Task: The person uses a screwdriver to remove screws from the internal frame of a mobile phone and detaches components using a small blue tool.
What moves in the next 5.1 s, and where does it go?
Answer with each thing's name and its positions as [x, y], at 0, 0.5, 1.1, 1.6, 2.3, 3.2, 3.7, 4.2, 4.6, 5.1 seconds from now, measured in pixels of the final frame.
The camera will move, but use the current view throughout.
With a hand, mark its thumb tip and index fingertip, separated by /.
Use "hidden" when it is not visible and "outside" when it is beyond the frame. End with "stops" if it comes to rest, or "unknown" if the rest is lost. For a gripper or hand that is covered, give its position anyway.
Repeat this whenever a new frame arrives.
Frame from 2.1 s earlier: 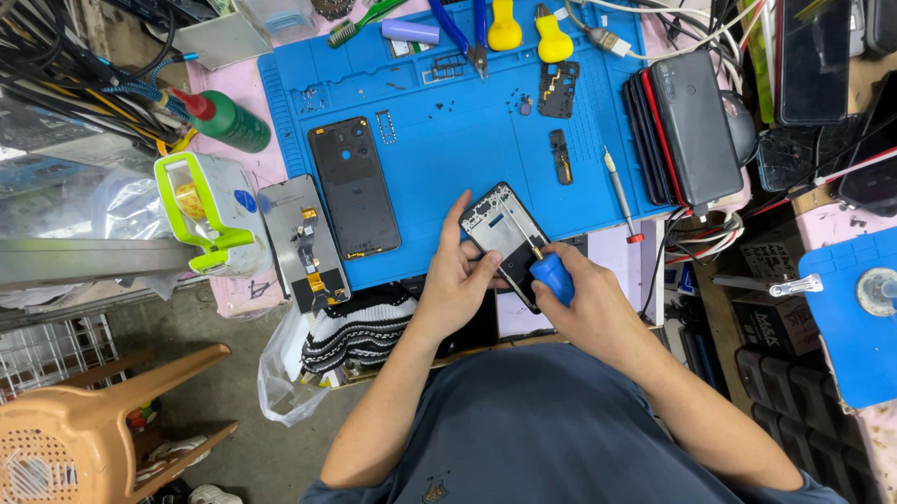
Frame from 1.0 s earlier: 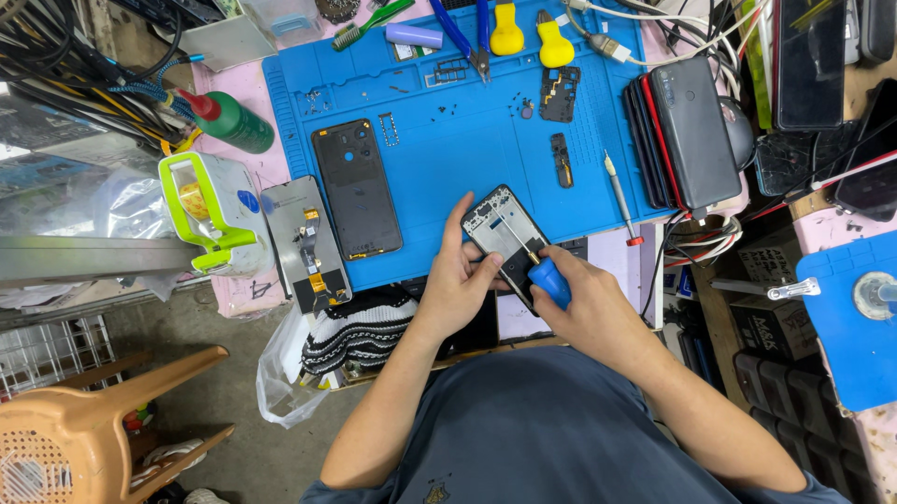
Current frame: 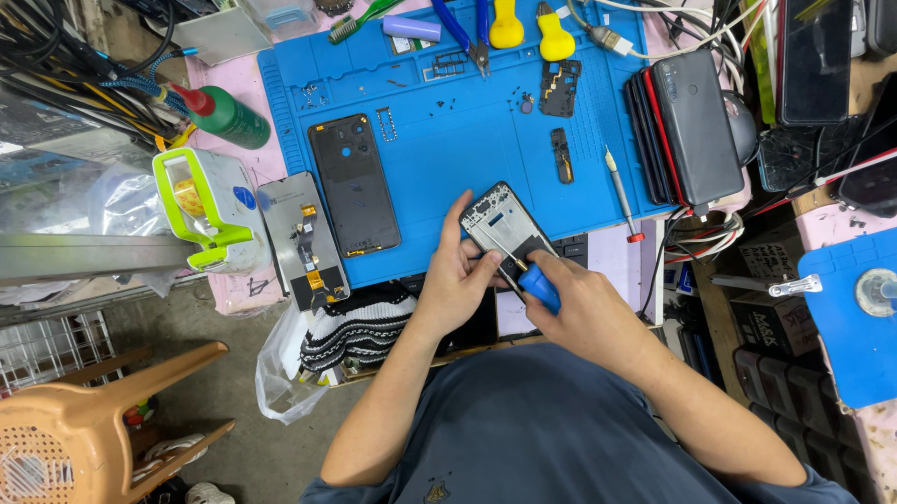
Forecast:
silver and black phone internal frame: [512, 244] [512, 246] [497, 218] [479, 199] stops
blue-handled screwdriver tool: [537, 283] [539, 286] [601, 283] [568, 302] [598, 296] [598, 297] [596, 297] [602, 302] [599, 305] [594, 303]
left hand: [497, 252]/[467, 193] [498, 253]/[466, 193] [475, 234]/[429, 178] [463, 223]/[412, 183] [465, 220]/[415, 168] [462, 213]/[413, 161] [461, 213]/[412, 160] [463, 216]/[412, 163] [463, 220]/[411, 169] [461, 212]/[412, 160]
right hand: [529, 299]/[533, 253] [533, 302]/[528, 260] [583, 302]/[589, 258] [555, 317]/[558, 278] [585, 307]/[595, 268] [586, 306]/[593, 269] [586, 306]/[592, 269] [591, 311]/[597, 275] [591, 317]/[593, 280] [586, 316]/[582, 280]

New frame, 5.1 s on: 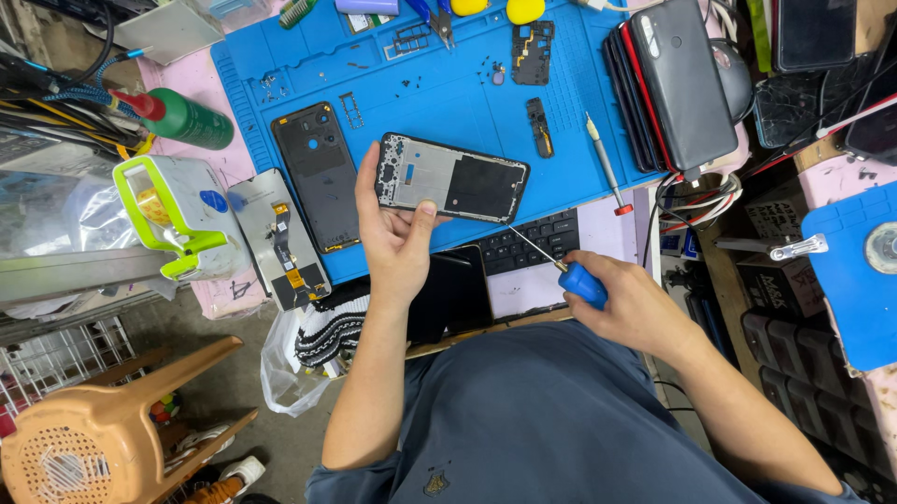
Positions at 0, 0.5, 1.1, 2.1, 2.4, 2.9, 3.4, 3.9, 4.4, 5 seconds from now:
blue-handled screwdriver tool: [580, 283] [569, 278] [563, 274] [570, 275] [562, 273] [549, 269] [528, 263] [519, 261] [502, 259] [520, 262]
left hand: [429, 198]/[372, 147] [431, 198]/[373, 144] [430, 196]/[372, 144] [431, 198]/[372, 144] [431, 197]/[372, 144] [430, 198]/[373, 144] [423, 196]/[371, 144] [386, 201]/[375, 145] [373, 208]/[379, 146] [372, 203]/[380, 144]
right hand: [571, 297]/[567, 259] [562, 293]/[553, 257] [554, 291]/[545, 252] [561, 291]/[552, 256] [554, 290]/[545, 252] [538, 286]/[530, 251] [518, 282]/[509, 245] [508, 279]/[498, 242] [495, 280]/[481, 244] [510, 280]/[499, 245]

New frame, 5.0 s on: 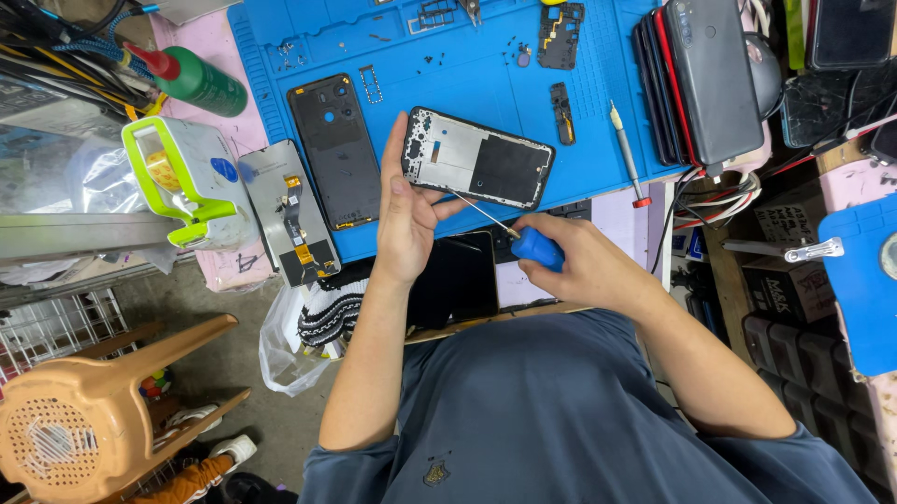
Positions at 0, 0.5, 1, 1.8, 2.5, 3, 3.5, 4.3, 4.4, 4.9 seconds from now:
silver and black phone internal frame: [478, 160] [480, 159] [479, 158] [482, 160] [484, 159] [484, 163] [469, 172] [491, 177] stops
blue-handled screwdriver tool: [535, 248] [512, 242] [542, 249] [578, 256] [535, 243] [505, 240] [565, 245] [594, 314] [592, 321] [675, 302]
left hand: [392, 177]/[400, 118] [391, 181]/[401, 118] [415, 174]/[402, 118] [430, 170]/[404, 115] [408, 177]/[403, 118] [368, 195]/[404, 122] [437, 192]/[393, 146] [504, 298]/[495, 295] [493, 303]/[481, 306] [442, 327]/[444, 322]
right hand: [524, 265]/[515, 230] [502, 262]/[491, 223] [531, 267]/[523, 228] [568, 273]/[559, 236] [528, 263]/[514, 223] [496, 261]/[485, 223] [554, 265]/[549, 227] [589, 339]/[559, 291] [591, 348]/[557, 294] [669, 332]/[657, 265]

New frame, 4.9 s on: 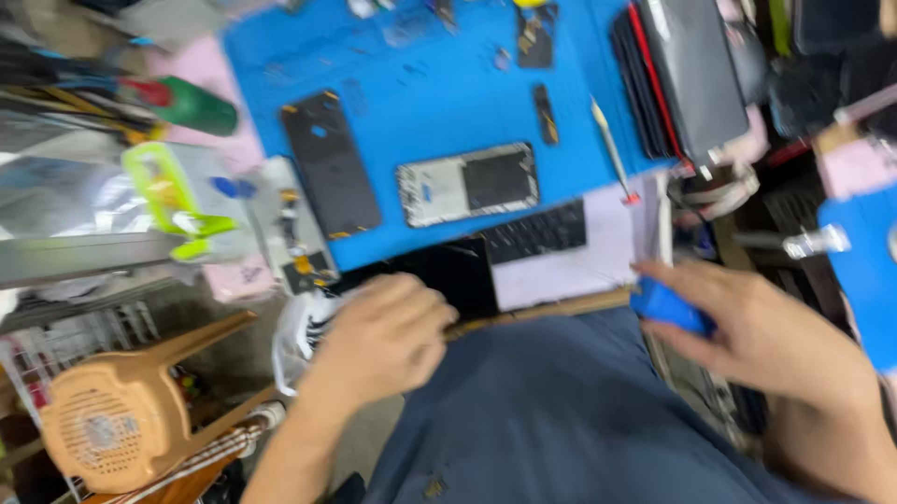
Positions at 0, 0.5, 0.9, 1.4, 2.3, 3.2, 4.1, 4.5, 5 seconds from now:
silver and black phone internal frame: [467, 185] [467, 185] [467, 185] [459, 186] [441, 166] [430, 164] [452, 165] [452, 164] [464, 159]
blue-handled screwdriver tool: [662, 304] [623, 257] [605, 264] [597, 258] [556, 284] [567, 269] [565, 275] [557, 271] [581, 274]
left hand: [423, 336]/[424, 331] [602, 503]/[637, 491] [530, 468]/[553, 456] [453, 234]/[423, 147] [457, 219]/[436, 172] [413, 179]/[364, 143] [432, 182]/[379, 130] [422, 178]/[377, 129] [408, 184]/[386, 134]
right hand: [656, 335]/[643, 266] [610, 278]/[612, 225] [589, 280]/[593, 233] [582, 277]/[588, 229] [548, 303]/[533, 252] [554, 287]/[558, 250] [553, 290]/[556, 258] [544, 285]/[546, 256] [569, 289]/[571, 255]

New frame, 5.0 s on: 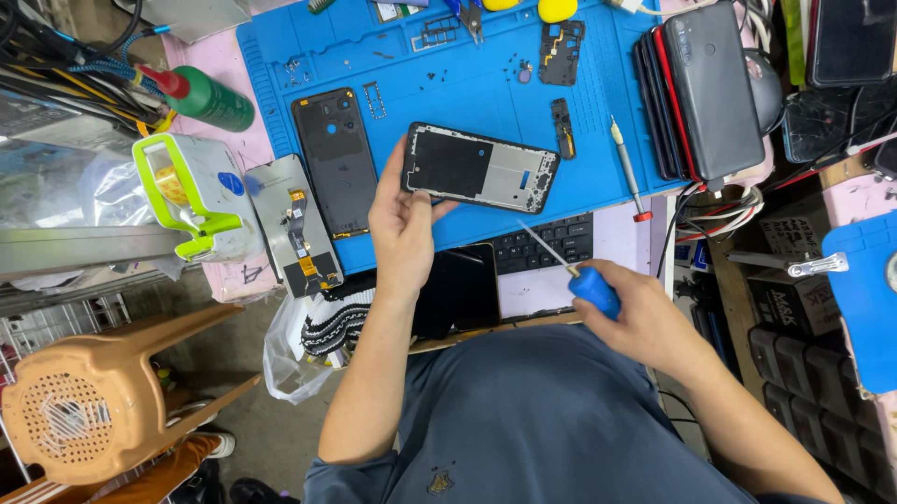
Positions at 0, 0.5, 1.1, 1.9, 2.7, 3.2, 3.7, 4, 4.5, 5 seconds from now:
blue-handled screwdriver tool: [591, 288] [590, 279] [602, 279] [577, 269] [554, 262] [557, 263] [582, 269] [573, 265] [544, 261] [530, 262]
right hand: [579, 302]/[582, 269] [578, 294]/[579, 262] [588, 293]/[593, 263] [566, 285]/[566, 252] [544, 281]/[540, 247] [552, 283]/[547, 248] [571, 288]/[569, 254] [562, 284]/[559, 251] [534, 279]/[531, 249] [520, 281]/[517, 250]

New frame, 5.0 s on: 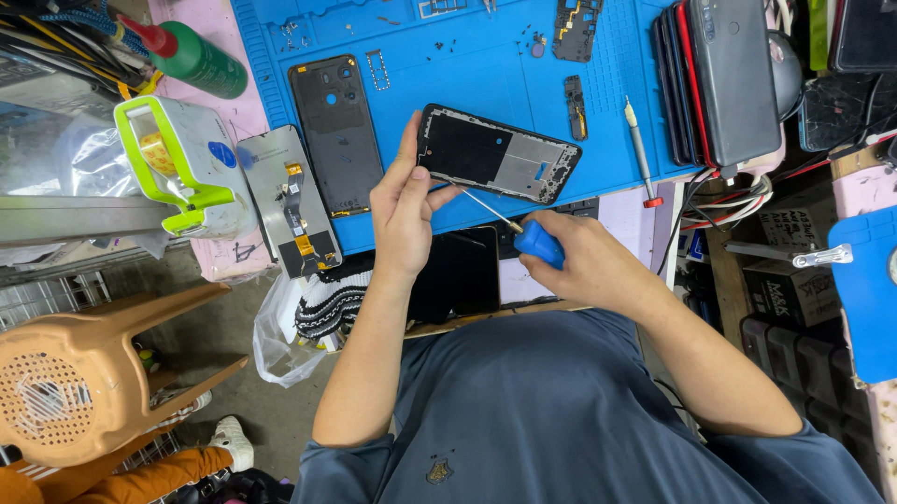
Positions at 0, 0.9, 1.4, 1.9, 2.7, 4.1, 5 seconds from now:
blue-handled screwdriver tool: [537, 242] [508, 239] [573, 253] [609, 257] [590, 247] [514, 243] [519, 245]
left hand: [422, 165]/[416, 116] [406, 158]/[417, 118] [431, 165]/[420, 115] [442, 169]/[422, 114] [443, 164]/[420, 110] [403, 161]/[421, 118] [427, 166]/[424, 120]
right hand: [526, 261]/[524, 230] [498, 257]/[507, 229] [561, 271]/[563, 236] [598, 272]/[600, 235] [580, 264]/[580, 228] [505, 261]/[507, 224] [511, 263]/[514, 232]

